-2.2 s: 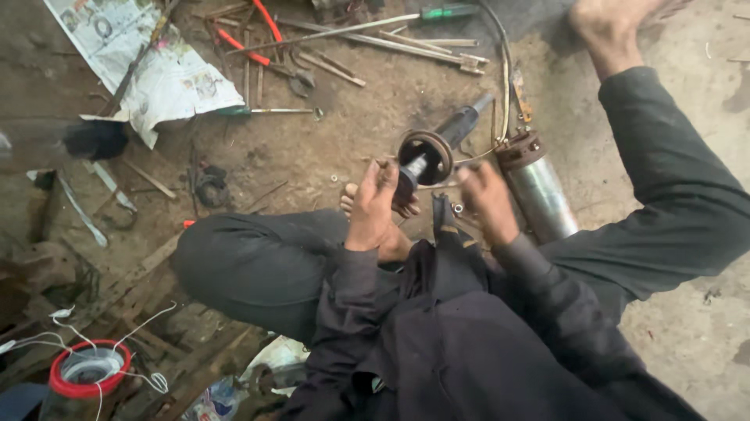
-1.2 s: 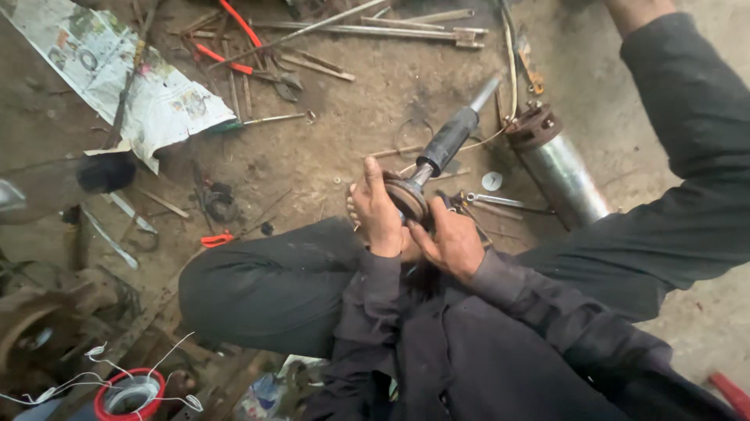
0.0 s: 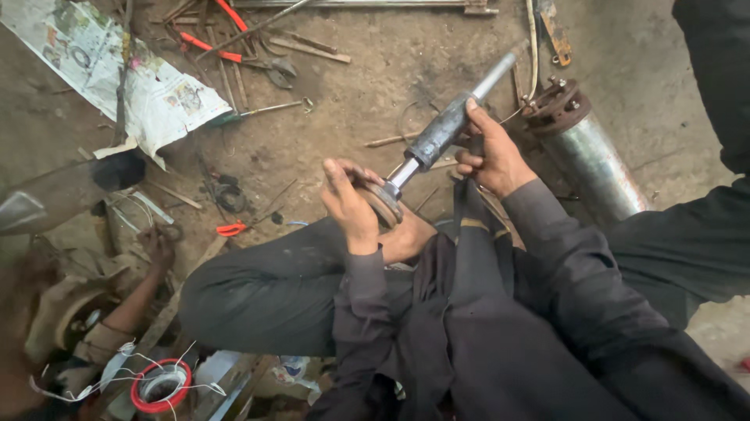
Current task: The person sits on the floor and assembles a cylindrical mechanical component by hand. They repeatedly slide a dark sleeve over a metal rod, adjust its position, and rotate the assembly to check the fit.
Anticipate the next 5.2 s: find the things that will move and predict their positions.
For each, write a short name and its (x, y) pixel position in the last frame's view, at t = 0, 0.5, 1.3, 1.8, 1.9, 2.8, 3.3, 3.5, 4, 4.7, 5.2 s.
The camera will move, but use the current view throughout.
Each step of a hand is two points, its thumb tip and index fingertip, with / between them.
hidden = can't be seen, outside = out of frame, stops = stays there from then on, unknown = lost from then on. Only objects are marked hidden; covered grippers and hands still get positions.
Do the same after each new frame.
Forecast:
metal rotor shaft with dark sleeve and brown disc: (442, 131) (422, 121) (443, 120) (436, 111) (438, 110) (453, 86) (469, 76) (467, 78) (468, 75) (465, 75) (449, 63)
small dark piece of sandpaper: hidden hidden hidden hidden hidden hidden hidden hidden (496, 100) (497, 9) (380, 21)
left hand: (328, 165)/(357, 171) (281, 177)/(313, 166) (352, 157)/(365, 153) (363, 138)/(357, 119) (366, 137)/(361, 118) (403, 106)/(384, 110) (406, 103)/(384, 109) (402, 106)/(386, 109) (380, 111)/(380, 114) (387, 119)/(393, 118) (451, 125)/(474, 110)
right hand: (473, 99)/(472, 124) (453, 98)/(452, 118) (473, 94)/(466, 108) (453, 92)/(457, 113) (464, 95)/(471, 117) (437, 139)/(411, 123) (466, 111)/(448, 96) (470, 112)/(450, 95) (499, 74)/(505, 69) (495, 28)/(497, 26) (395, 31)/(396, 19)

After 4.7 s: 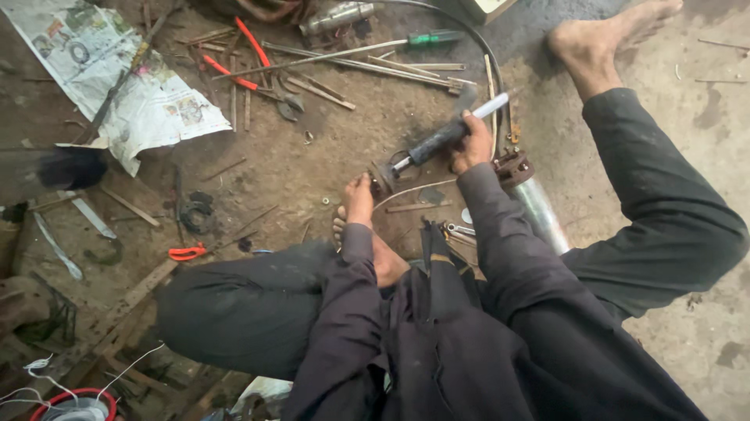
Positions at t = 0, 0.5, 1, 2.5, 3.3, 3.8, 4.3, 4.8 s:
metal rotor shaft with dark sleeve and brown disc: (437, 141) (429, 128) (395, 158) (403, 162) (433, 145) (426, 144) (425, 140) (422, 136)
small dark piece of sandpaper: (466, 97) (385, 84) (371, 194) (448, 101) (464, 141) (462, 131) (460, 122) (491, 108)
left hand: (366, 168)/(370, 169) (422, 179)/(441, 170) (356, 184)/(355, 191) (360, 199)/(340, 197) (399, 196)/(379, 199) (393, 197)/(375, 194) (388, 193)/(369, 185) (374, 188)/(359, 178)
right hand: (465, 109)/(464, 109) (396, 93)/(396, 85) (376, 188)/(375, 189) (444, 111)/(442, 114) (468, 149)/(478, 149) (446, 147)/(445, 137) (446, 133)/(447, 127) (498, 111)/(499, 107)

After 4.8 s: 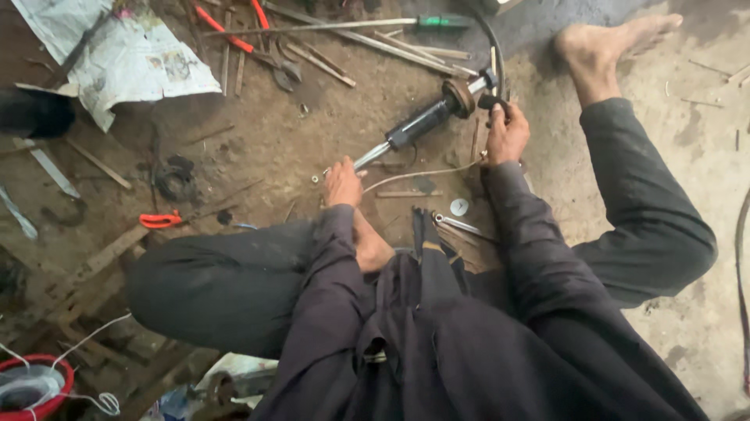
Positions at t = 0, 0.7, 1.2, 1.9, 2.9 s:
metal rotor shaft with dark sleeve and brown disc: (417, 124) (412, 125) (408, 123) (386, 135) (396, 124)
small dark piece of sandpaper: (490, 103) (489, 119) (488, 130) (463, 100) (477, 153)
left hand: (364, 171)/(349, 160) (354, 168)/(342, 159) (415, 147)/(396, 110) (384, 141)/(385, 128) (314, 146)/(324, 165)
right hand: (496, 107)/(497, 102) (455, 133)/(456, 125) (490, 130)/(490, 118) (457, 119)/(471, 109) (471, 157)/(474, 143)

